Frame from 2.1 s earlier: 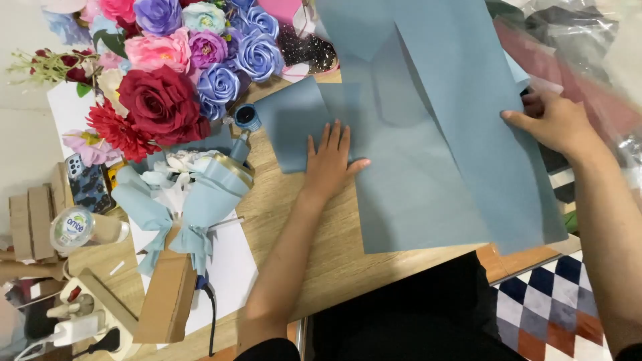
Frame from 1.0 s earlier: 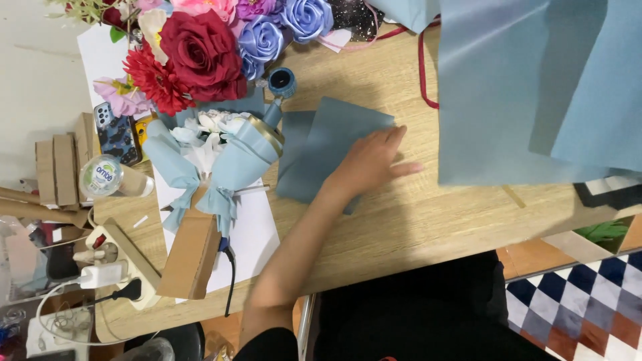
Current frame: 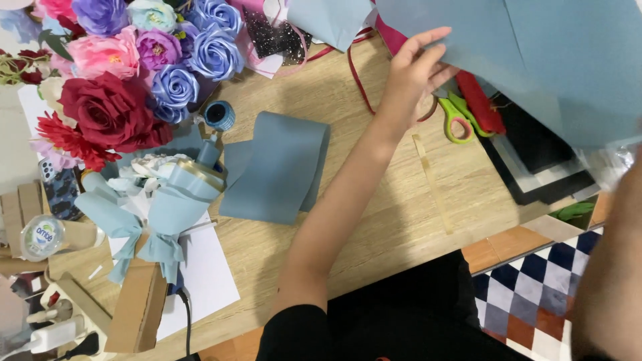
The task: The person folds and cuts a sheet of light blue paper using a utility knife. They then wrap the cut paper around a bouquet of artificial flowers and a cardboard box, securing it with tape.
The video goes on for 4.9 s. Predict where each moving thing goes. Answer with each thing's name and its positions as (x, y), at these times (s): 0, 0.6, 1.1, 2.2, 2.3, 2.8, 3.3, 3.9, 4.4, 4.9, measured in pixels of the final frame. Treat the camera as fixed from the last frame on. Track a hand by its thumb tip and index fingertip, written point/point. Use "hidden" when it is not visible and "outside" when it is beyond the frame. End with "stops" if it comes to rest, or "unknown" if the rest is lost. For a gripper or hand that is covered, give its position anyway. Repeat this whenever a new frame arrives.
large light blue paper sheet: (532, 55) (544, 73) (489, 100) (444, 121) stops
folded light blue paper strip: (278, 168) (278, 168) (278, 168) (356, 162) (361, 160) (356, 202) (359, 209) (380, 203) (361, 205) (365, 214)
blue-wrapped bouquet with cardboard base: (150, 226) (150, 226) (150, 226) (139, 218) (128, 224) (190, 250) (219, 195) (250, 236) (285, 174) (303, 122)
red utility knife: (480, 102) (455, 113) (365, 121) (339, 166) stops
green and pink scissors: (456, 117) (438, 132) (339, 161) (328, 177) stops
left hand: (443, 48)/(449, 29) (459, 57)/(458, 42) (429, 146)/(419, 111) (157, 290)/(89, 280) (153, 296)/(93, 286) (220, 343)/(162, 332) (260, 279)/(196, 276) (271, 335)/(206, 322) (274, 262)/(206, 236) (286, 199)/(238, 168)

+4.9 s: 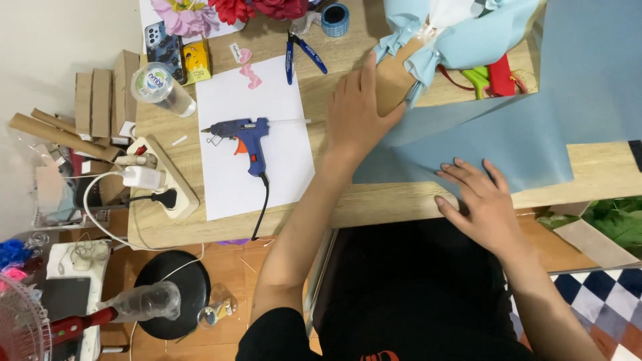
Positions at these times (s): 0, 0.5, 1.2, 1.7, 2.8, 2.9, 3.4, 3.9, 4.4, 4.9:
folded light blue paper strip: (471, 145) (474, 146) (486, 153) (477, 158) (480, 169) (483, 171) (489, 182) (459, 79) (476, 108) (470, 171)
blue-wrapped bouquet with cardboard base: (436, 35) (422, 45) (411, 53) stops
left hand: (404, 105)/(371, 56) (392, 110)/(360, 68) (393, 205)/(388, 186) (394, 207)/(387, 181) (406, 192)/(394, 162) (406, 192)/(394, 163) (433, 174)/(385, 100) (382, 47)/(381, 40) (382, 74)/(376, 79) (372, 157)/(366, 163)
right hand: (437, 201)/(439, 173) (436, 204)/(444, 185) (416, 204)/(419, 166) (412, 216)/(415, 177) (554, 151)/(582, 135) (546, 156)/(567, 150) (577, 160)/(581, 132) (513, 116)/(523, 116) (536, 137)/(547, 137) (540, 175)/(547, 171)

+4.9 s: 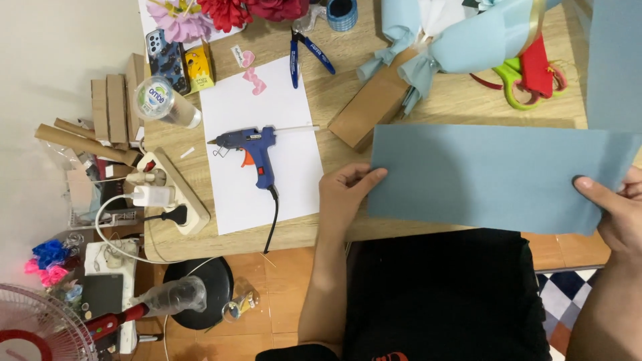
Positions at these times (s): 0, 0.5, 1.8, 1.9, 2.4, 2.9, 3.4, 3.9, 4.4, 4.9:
folded light blue paper strip: (497, 178) (483, 178) (468, 170) (460, 171) (451, 179) (453, 177) (451, 172) (450, 178) (439, 169) (443, 178)
left hand: (384, 171)/(378, 176) (380, 178)/(371, 179) (506, 197)/(509, 154) (503, 188)/(497, 151) (419, 190)/(415, 162) (422, 176)/(429, 179) (478, 180)/(492, 153) (412, 225)/(424, 184) (476, 172)/(506, 144) (525, 172)/(538, 137)
right hand: (581, 180)/(589, 175) (571, 176)/(597, 192) (505, 185)/(513, 139) (498, 184)/(514, 139) (481, 187)/(514, 136) (481, 187)/(515, 135) (482, 188)/(520, 135) (468, 196)/(518, 132) (470, 198)/(523, 128) (483, 200)/(554, 120)

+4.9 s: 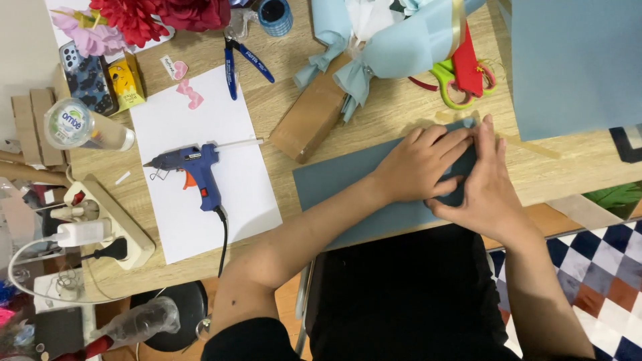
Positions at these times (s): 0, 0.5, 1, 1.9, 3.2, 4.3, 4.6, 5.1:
folded light blue paper strip: (389, 186) (388, 183) (392, 187) (402, 184) (394, 182) (399, 180) stops
red utility knife: (467, 65) (467, 65) (467, 65) (467, 65) (460, 45) (518, 261) (511, 249) (510, 242)
left hand: (463, 174)/(471, 140) (463, 177)/(473, 134) (463, 178)/(472, 134) (447, 150)/(454, 140) (461, 181)/(464, 157) (474, 186)/(481, 154) (481, 193)/(487, 159) (477, 193)/(488, 159)
right hand: (428, 204)/(483, 124) (437, 216)/(480, 137) (480, 251)/(509, 196) (470, 191)/(501, 163) (455, 63)/(478, 38) (519, 285)/(531, 258) (507, 265)/(517, 237) (510, 257)/(519, 231)

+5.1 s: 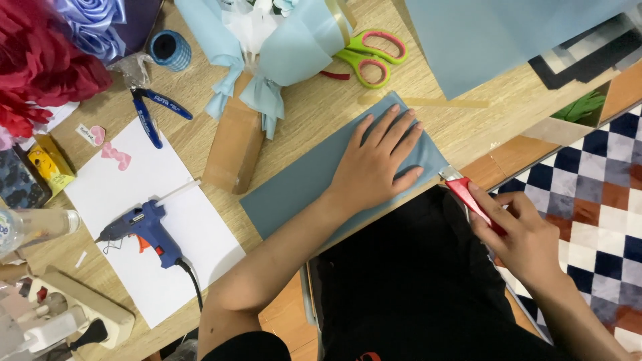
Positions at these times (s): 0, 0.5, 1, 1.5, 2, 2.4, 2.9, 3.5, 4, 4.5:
folded light blue paper strip: (343, 172) (341, 172) (343, 171) (342, 171) (341, 173) (343, 172) (342, 171) (338, 174) (337, 171) (328, 178)
red utility knife: (471, 201) (476, 201) (473, 195) (477, 194) (472, 178) (468, 162) (452, 137) (421, 98) (447, 36) (402, 27)
left hand: (421, 166)/(420, 129) (420, 166)/(420, 128) (421, 167)/(420, 128) (420, 168)/(420, 127) (422, 166)/(421, 124) (423, 169)/(404, 109) (422, 167)/(402, 108) (420, 165)/(401, 109) (421, 164)/(405, 126) (381, 134)/(388, 143)
right hand: (477, 214)/(476, 187) (488, 214)/(483, 192) (481, 209)/(477, 183) (488, 212)/(483, 186) (484, 198)/(477, 171) (480, 183)/(472, 155) (472, 160)/(461, 130) (451, 125)/(443, 97) (475, 64)/(485, 57) (446, 40)/(464, 31)

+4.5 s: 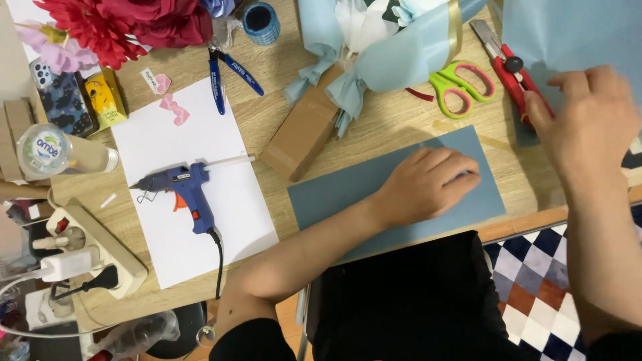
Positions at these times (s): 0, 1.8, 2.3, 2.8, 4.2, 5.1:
folded light blue paper strip: (394, 195) (419, 166) (437, 130) (442, 103) (454, 196) (470, 174)
left hand: (466, 168)/(467, 178) (414, 129)/(404, 105) (410, 124)/(403, 104) (408, 106)/(411, 97) (417, 203)/(410, 187) (437, 194)/(426, 164)

